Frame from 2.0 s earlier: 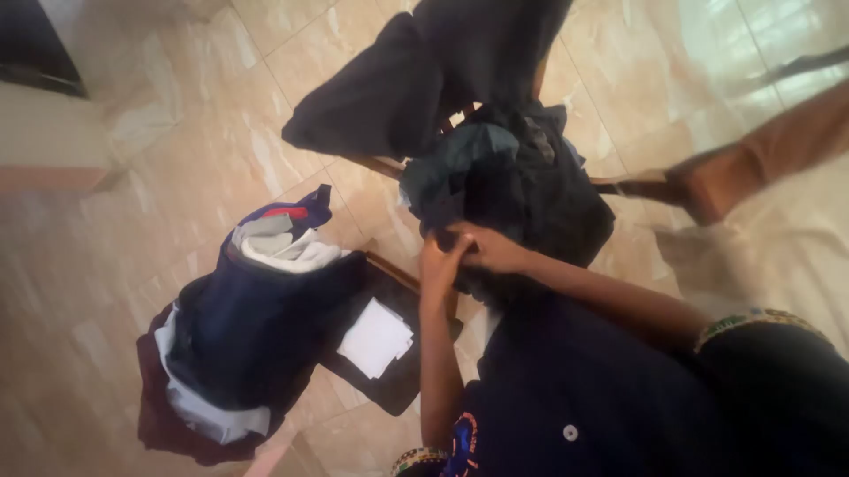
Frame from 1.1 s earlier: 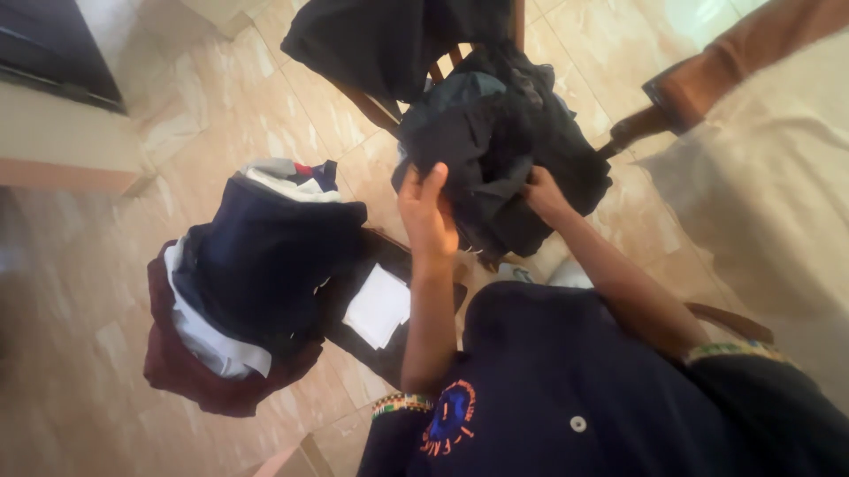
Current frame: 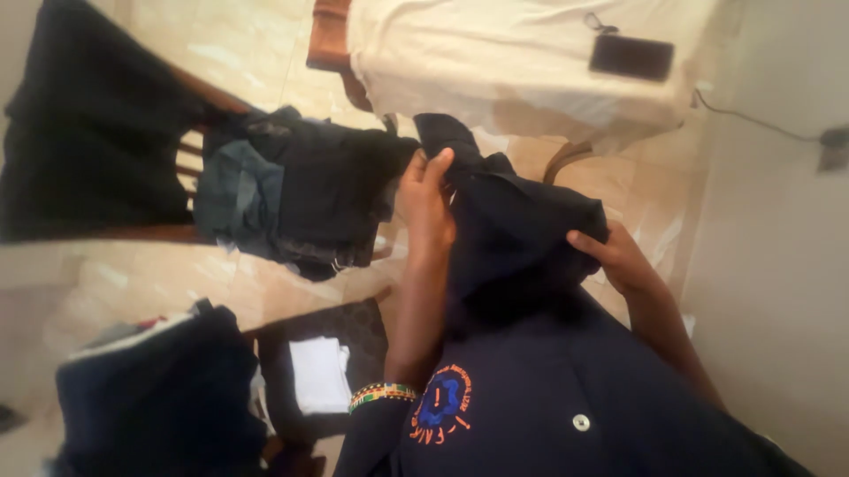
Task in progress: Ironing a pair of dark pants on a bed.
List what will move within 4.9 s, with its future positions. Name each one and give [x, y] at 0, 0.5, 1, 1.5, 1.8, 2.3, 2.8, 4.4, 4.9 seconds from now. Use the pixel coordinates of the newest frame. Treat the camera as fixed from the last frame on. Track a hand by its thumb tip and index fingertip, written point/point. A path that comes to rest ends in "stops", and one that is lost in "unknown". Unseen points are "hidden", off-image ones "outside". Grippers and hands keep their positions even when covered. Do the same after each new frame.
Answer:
dark navy pants: [517, 232] [545, 175] [542, 90] [543, 90] [566, 76] [657, 128] outside outside outside
left hand: [445, 152]/[443, 142] [529, 143]/[527, 143] [537, 63]/[548, 55] [533, 50]/[545, 45] [555, 30]/[562, 27] [801, 64]/[802, 61] outside outside outside
right hand: [571, 236]/[562, 224] [541, 213]/[575, 169] [552, 122]/[565, 121] [601, 134]/[675, 66] [615, 161]/[666, 109] [704, 102]/[687, 86] outside outside unknown

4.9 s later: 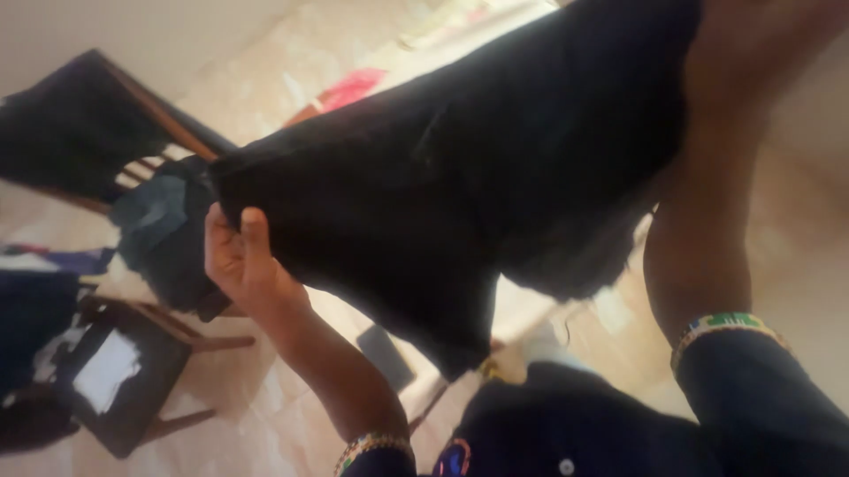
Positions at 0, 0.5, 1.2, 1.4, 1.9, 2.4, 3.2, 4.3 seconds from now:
dark navy pants: [471, 199] [446, 139] [490, 189] [490, 189] [506, 218] [493, 216] [490, 219] [493, 189]
left hand: [246, 207]/[242, 194] [296, 109]/[276, 107] [474, 274]/[454, 266] [495, 322]/[473, 322] [482, 351]/[480, 352] [466, 371]/[482, 365] [473, 380]/[475, 382] [493, 336]/[484, 329]

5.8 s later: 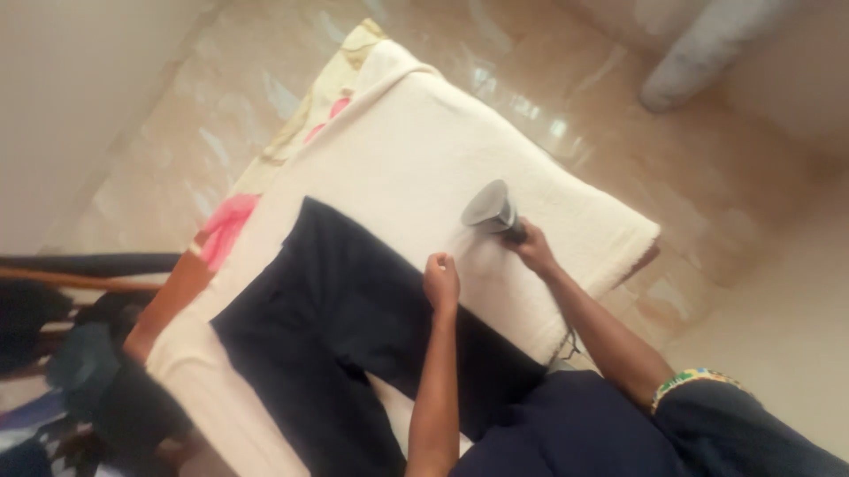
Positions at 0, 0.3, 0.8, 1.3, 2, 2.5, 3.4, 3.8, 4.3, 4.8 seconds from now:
dark navy pants: [365, 344] [365, 344] [339, 356] [354, 345] [339, 347] [346, 347] [301, 336] [309, 342] [309, 342] [323, 335]
left hand: [447, 256]/[444, 256] [435, 250]/[432, 250] [356, 252]/[350, 245] [349, 255]/[344, 247] [282, 279]/[278, 276] [232, 351]/[226, 362] [188, 325]/[173, 331] [266, 302]/[245, 299] [306, 345]/[315, 347] [325, 346]/[330, 344]
right hand: [502, 241]/[501, 227] [505, 245]/[514, 228] [442, 329]/[450, 319] [443, 318]/[454, 318] [411, 283]/[407, 277] [282, 235]/[294, 210] [269, 207]/[268, 189] [270, 269]/[269, 245] [294, 295]/[289, 270] [351, 341]/[342, 317]

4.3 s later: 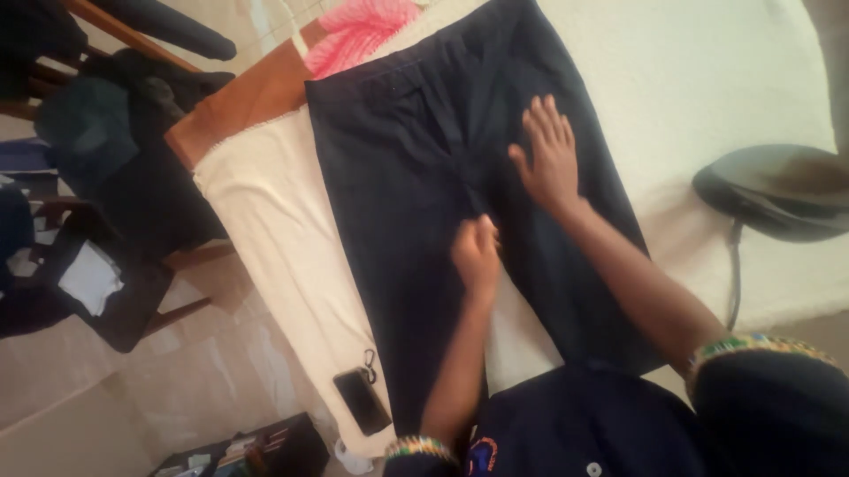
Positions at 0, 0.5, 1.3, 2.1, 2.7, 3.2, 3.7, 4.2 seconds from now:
dark navy pants: [478, 212] [469, 208] [516, 196] [563, 226] [530, 215] [550, 241] [523, 230] [518, 272]
left hand: [484, 217]/[486, 223] [474, 224]/[470, 223] [591, 330]/[588, 323] [638, 365]/[632, 365] [627, 369]/[610, 369] [582, 390]/[575, 386] [506, 388]/[493, 392] outside
right hand: [510, 150]/[524, 114] [531, 236]/[537, 204] [694, 338]/[702, 338] [746, 332]/[747, 330] [721, 322]/[722, 322] [660, 354]/[662, 349] [545, 360]/[538, 354] [499, 374]/[489, 371]

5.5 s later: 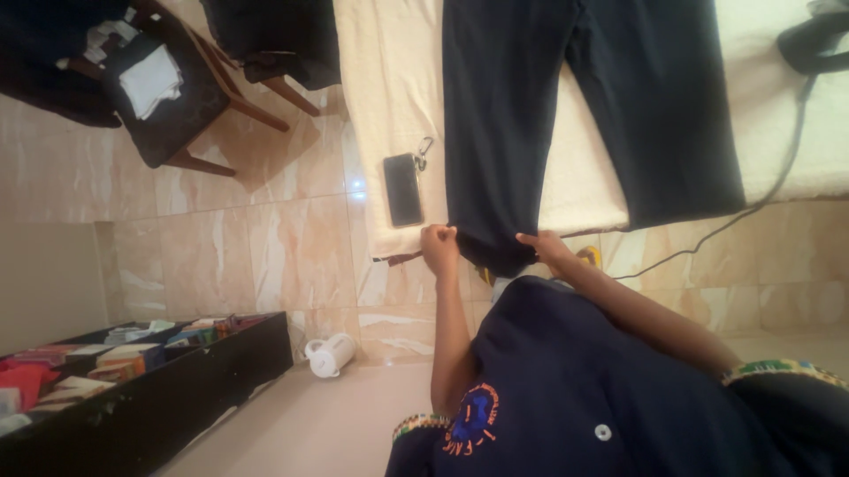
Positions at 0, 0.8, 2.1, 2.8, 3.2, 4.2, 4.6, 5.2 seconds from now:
dark navy pants: [568, 53] [576, 3] stops
black electric iron: [816, 42] [816, 42] [847, 30] [619, 68] [619, 99] [614, 116] [596, 77] [616, 70]
left hand: [454, 227]/[448, 232] [494, 190]/[492, 184] [686, 64]/[671, 60] [609, 8]/outside [601, 14]/outside outside outside outside
right hand: [517, 235]/[517, 240] [560, 227]/[558, 230] outside [646, 0]/[669, 11] [638, 52]/[656, 52] [626, 62]/[642, 64] [610, 14]/[622, 42] [625, 9]/[646, 19]

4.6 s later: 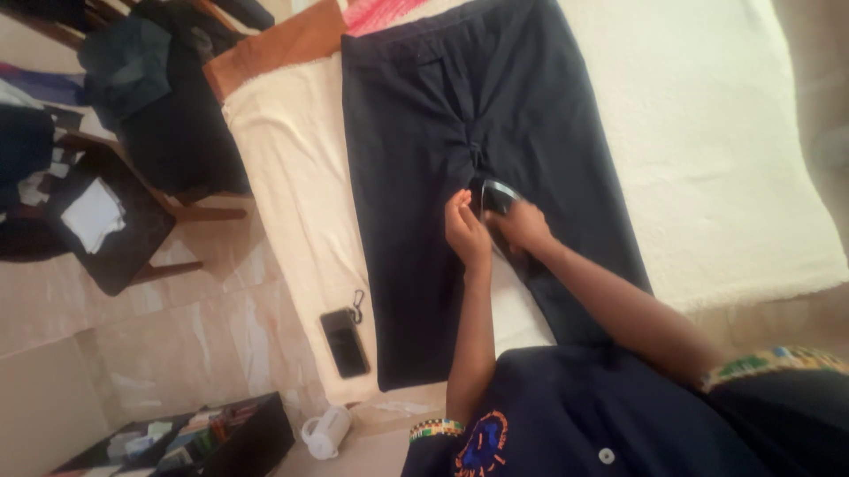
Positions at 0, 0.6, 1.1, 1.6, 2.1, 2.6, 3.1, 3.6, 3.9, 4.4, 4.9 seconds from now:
black electric iron: [504, 219] [518, 207] [495, 137] [470, 91] [458, 68] [450, 42] outside [523, 21] [525, 0] [525, 24] [507, 7]
left hand: [460, 203]/[464, 191] [456, 155]/[456, 148] [437, 71]/[426, 64] [427, 69]/[417, 62] [424, 67]/[418, 59] [428, 59]/[423, 51] [433, 57]/[427, 41] stops
right hand: [487, 218]/[505, 229] [500, 210]/[522, 207] [489, 143]/[515, 154] [461, 107]/[486, 115] [449, 81]/[474, 85] [449, 69]/[474, 69] [494, 28]/[520, 26] [511, 44]/[534, 55] [511, 25]/[535, 33] [513, 47]/[537, 57] [497, 33]/[523, 43]

